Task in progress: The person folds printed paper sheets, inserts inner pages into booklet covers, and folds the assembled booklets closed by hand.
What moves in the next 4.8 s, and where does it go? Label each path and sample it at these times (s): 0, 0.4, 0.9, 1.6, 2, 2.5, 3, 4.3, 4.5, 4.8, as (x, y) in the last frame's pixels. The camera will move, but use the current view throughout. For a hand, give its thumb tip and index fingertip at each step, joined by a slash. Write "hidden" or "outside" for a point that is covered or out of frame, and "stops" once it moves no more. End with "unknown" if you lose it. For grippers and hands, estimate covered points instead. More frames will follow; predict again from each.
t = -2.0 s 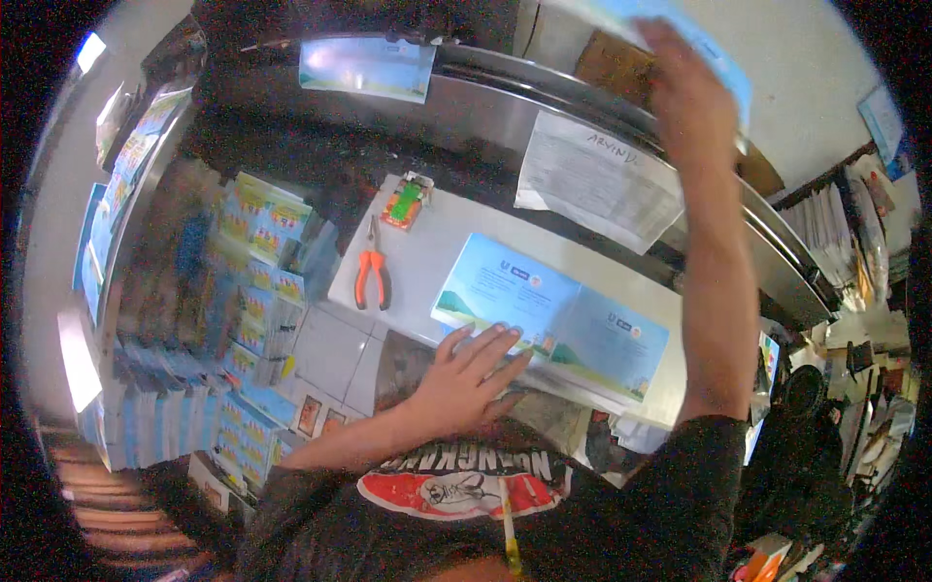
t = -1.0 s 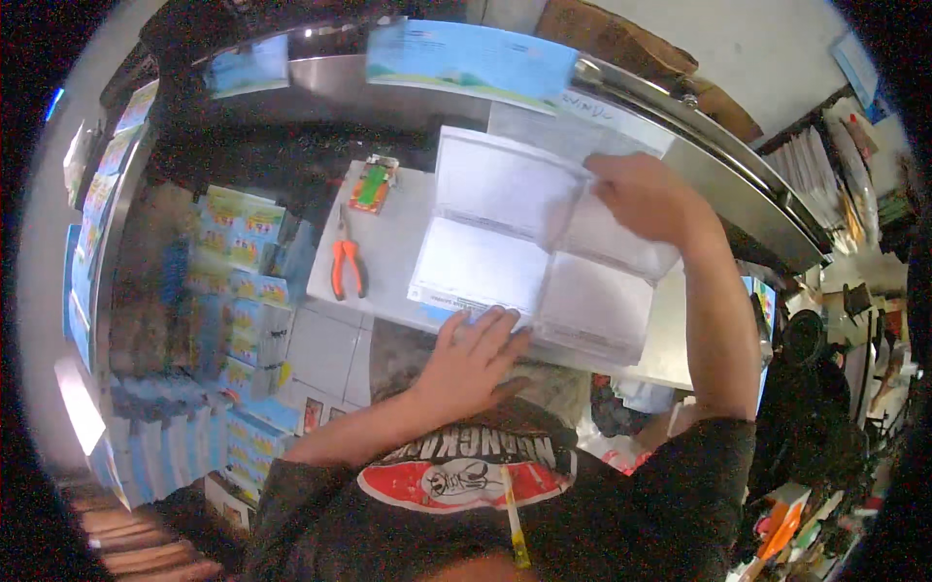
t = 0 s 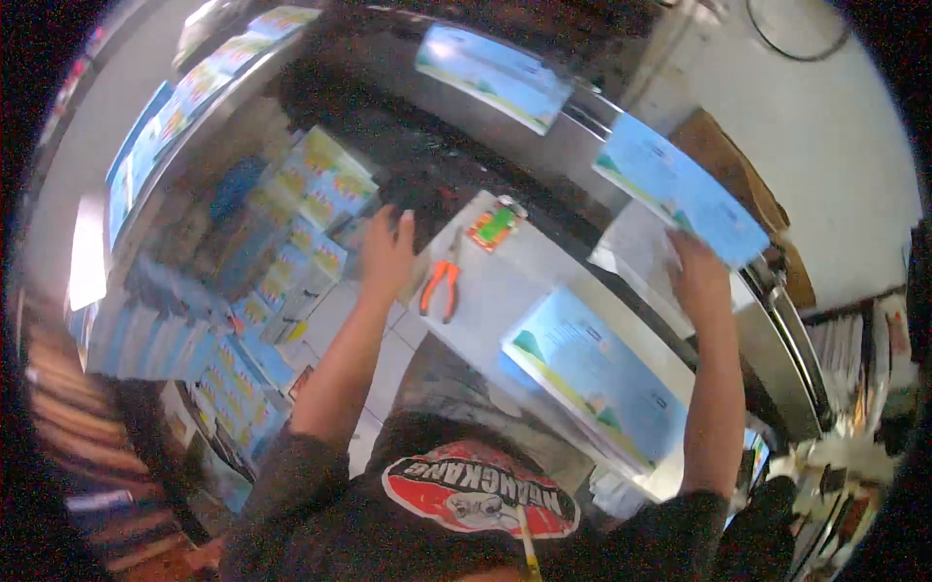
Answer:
blue printed booklet: (597, 375) (588, 359) (707, 239) (511, 81) (511, 81) (511, 81) (511, 81) hidden hidden hidden
blue printed booklet: hidden hidden (605, 376) (590, 367) (625, 358) (707, 195) (489, 72) stops
left hand: (408, 218)/(390, 209) (428, 218)/(414, 225) (432, 224)/(423, 236) (413, 215)/(407, 212) (542, 420)/(564, 378) (536, 419)/(558, 377) (532, 416)/(552, 377) (468, 284)/(448, 239) (422, 217)/(406, 217) (434, 220)/(425, 233)
right hand: (674, 266)/(674, 233) (606, 440)/(629, 380) (793, 291)/(796, 260) (582, 445)/(606, 389) (688, 338)/(690, 324) (787, 254)/(788, 216) (599, 407)/(623, 354) (659, 266)/(660, 244) (601, 419)/(624, 364) (617, 441)/(628, 391)

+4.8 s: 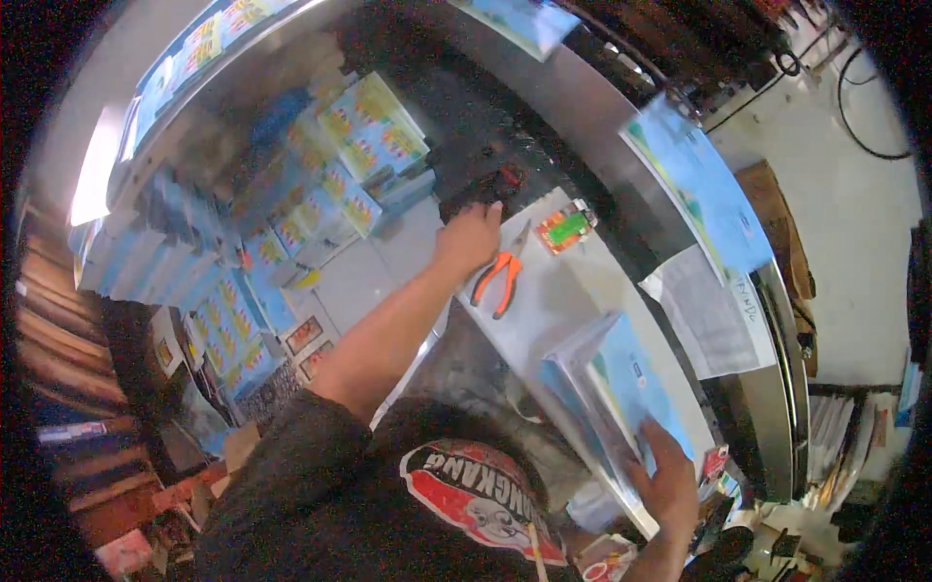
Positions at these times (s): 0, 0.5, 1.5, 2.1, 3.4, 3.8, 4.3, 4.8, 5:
blue printed booklet: (619, 400) (808, 280) (669, 151) (669, 151) hidden hidden hidden hidden hidden
blue printed booklet: hidden (624, 409) (624, 397) (761, 204) (589, 71) (589, 71) (589, 71) hidden hidden
blue printed booklet: hidden hidden hidden (629, 407) (822, 186) (584, 60) stops
blue printed booklet: hidden hidden hidden hidden (625, 406) (625, 406) (618, 399) (858, 231) (755, 205)
right hand: (629, 472)/(651, 427) (839, 353)/(850, 321) (646, 463)/(660, 426) (781, 272)/(789, 233) (826, 276)/(837, 244) (708, 342)/(722, 315) (640, 456)/(659, 420) (862, 308)/(873, 274) (773, 273)/(773, 226)

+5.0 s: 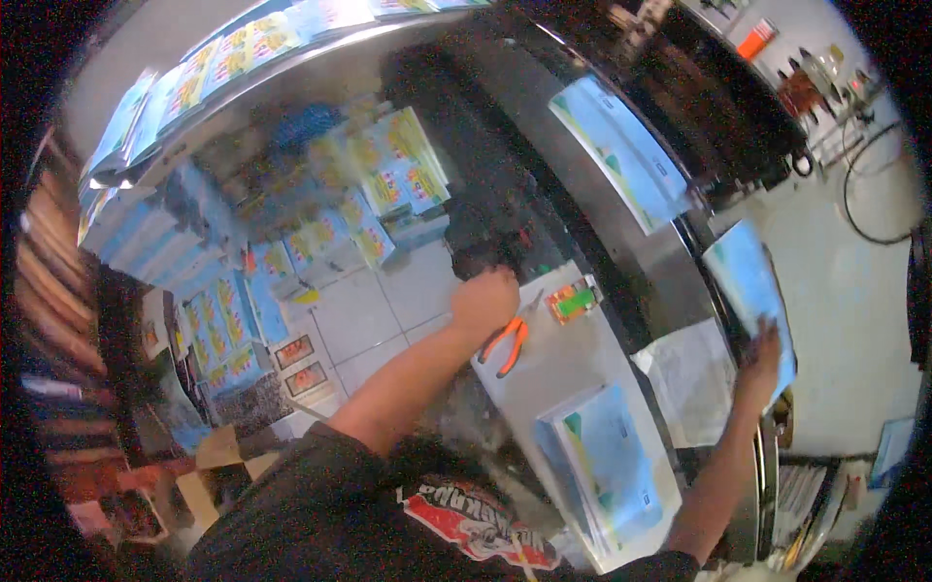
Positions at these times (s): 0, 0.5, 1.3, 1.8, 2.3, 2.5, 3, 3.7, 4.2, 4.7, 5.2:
blue printed booklet: (751, 306) (719, 316) stops
bunch of blue booklets: hidden hidden (389, 120) (564, 321) (536, 336) (549, 330) (527, 288) (522, 283) (525, 281) (519, 286) (526, 317)
left hand: (509, 278)/(500, 283) (339, 200)/(322, 181) (289, 223)/(291, 218) (142, 137)/(148, 133) (161, 91)/(163, 102) (106, 111)/(114, 119) (348, 345)/(367, 284) (280, 53)/(260, 58) (266, 44)/(267, 43) (274, 34)/(273, 47) (216, 69)/(206, 85)
right hand: (758, 361)/(764, 319) (697, 442)/(713, 426) (480, 323)/(470, 293) (507, 367)/(529, 349) (495, 395)/(509, 372) (492, 387)/(509, 375) (502, 340)/(540, 304) (511, 361)/(539, 338) (508, 368)/(539, 345) (498, 374)/(535, 352) (501, 387)/(530, 356)

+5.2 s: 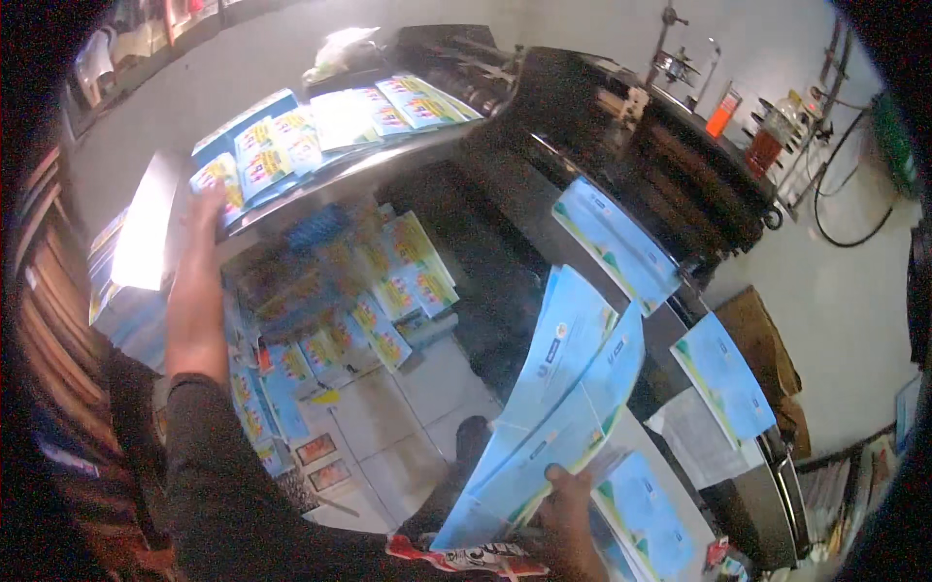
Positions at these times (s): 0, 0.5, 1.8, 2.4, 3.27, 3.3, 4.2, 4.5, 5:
bunch of blue booklets: (550, 407) (623, 423) (646, 537) (648, 520) (641, 523) (637, 525) hidden hidden hidden
blue printed booklet: hidden hidden hidden hidden hidden hidden (678, 544) (671, 529) (666, 523)
left hand: (219, 176)/(209, 191) (497, 416)/(505, 388) (646, 540)/(668, 533) (612, 483)/(639, 438) (652, 498)/(655, 477) (654, 498)/(658, 477) unknown
right hand: (540, 469)/(558, 438) (540, 488)/(556, 466) (662, 574)/(691, 555) (667, 558)/(693, 541) (605, 561)/(643, 535) (602, 562)/(637, 536) (693, 525)/(698, 508) (700, 496)/(703, 483) (696, 487)/(700, 471)

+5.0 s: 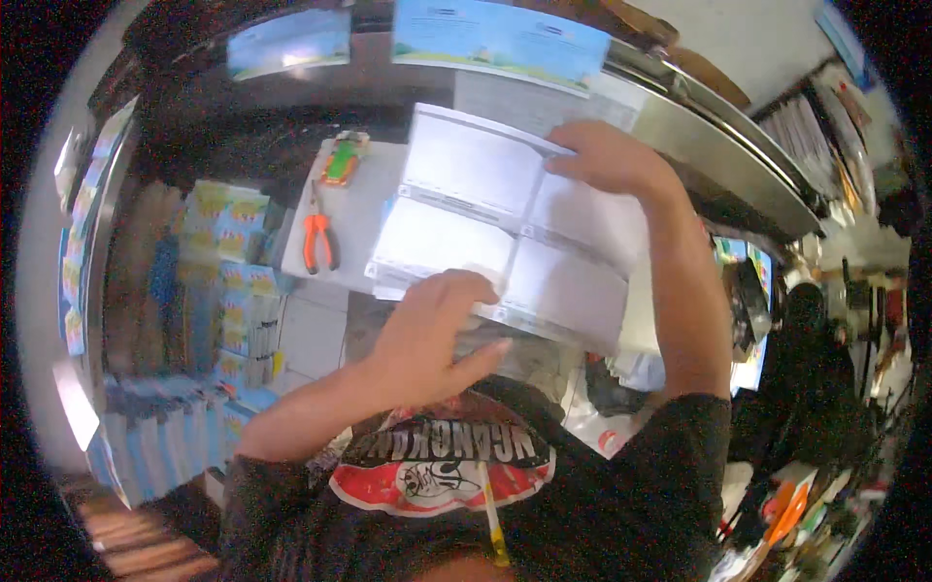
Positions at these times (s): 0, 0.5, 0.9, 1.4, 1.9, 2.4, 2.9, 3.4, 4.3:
blue printed booklet: (520, 233) (456, 233) (420, 197) (461, 27) (291, 38) (291, 38) (291, 38) (291, 38) hidden
blue printed booklet: hidden hidden hidden (495, 260) (495, 260) (512, 233) (531, 20) (469, 34) (469, 34)
blue printed booklet: hidden hidden hidden hidden hidden hidden (498, 244) (498, 244) (517, 135)
left hand: (497, 348)/(492, 300) (447, 507)/(442, 438) (231, 370)/(260, 296) (288, 228)/(271, 233) (263, 212)/(250, 222) (481, 340)/(481, 295) (466, 344)/(478, 295) (452, 340)/(449, 299) (474, 357)/(492, 312)
right hand: (553, 166)/(551, 147) (568, 187)/(567, 166) (616, 134)/(616, 117) (498, 65)/(484, 51) (526, 337)/(521, 288) (564, 173)/(556, 156) (622, 31)/(601, 8) (519, 277)/(514, 213) (574, 106)/(564, 82)

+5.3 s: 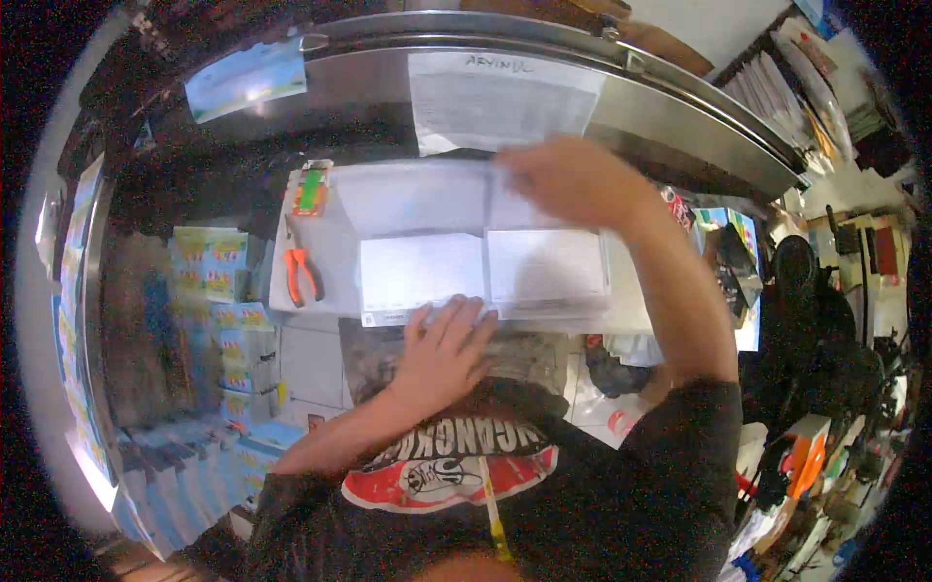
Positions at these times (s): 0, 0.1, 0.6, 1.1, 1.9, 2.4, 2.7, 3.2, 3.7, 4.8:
blue printed booklet: (485, 237) (487, 228) (486, 230) (244, 77) stops
blue printed booklet: hidden hidden hidden (495, 242) (492, 252) (490, 251) (493, 242) (493, 210) (489, 223) hidden
blue printed booklet: hidden hidden hidden hidden hidden hidden hidden (486, 283) (482, 284) (485, 241)
left hand: (490, 365)/(492, 321) (491, 360)/(494, 317) (480, 361)/(492, 319) (474, 365)/(481, 329) (482, 383)/(495, 364) (476, 371)/(483, 347) (481, 367)/(489, 340) (486, 369)/(492, 337) (453, 386)/(465, 373) (488, 354)/(499, 308)
right hand: (511, 186)/(503, 173) (509, 159)/(501, 138) (510, 159)/(495, 140) (480, 89)/(470, 80) (521, 316)/(511, 252) (520, 319)/(511, 253) (521, 220)/(531, 203) (540, 204)/(547, 183) (505, 318)/(500, 267) (519, 189)/(502, 162)

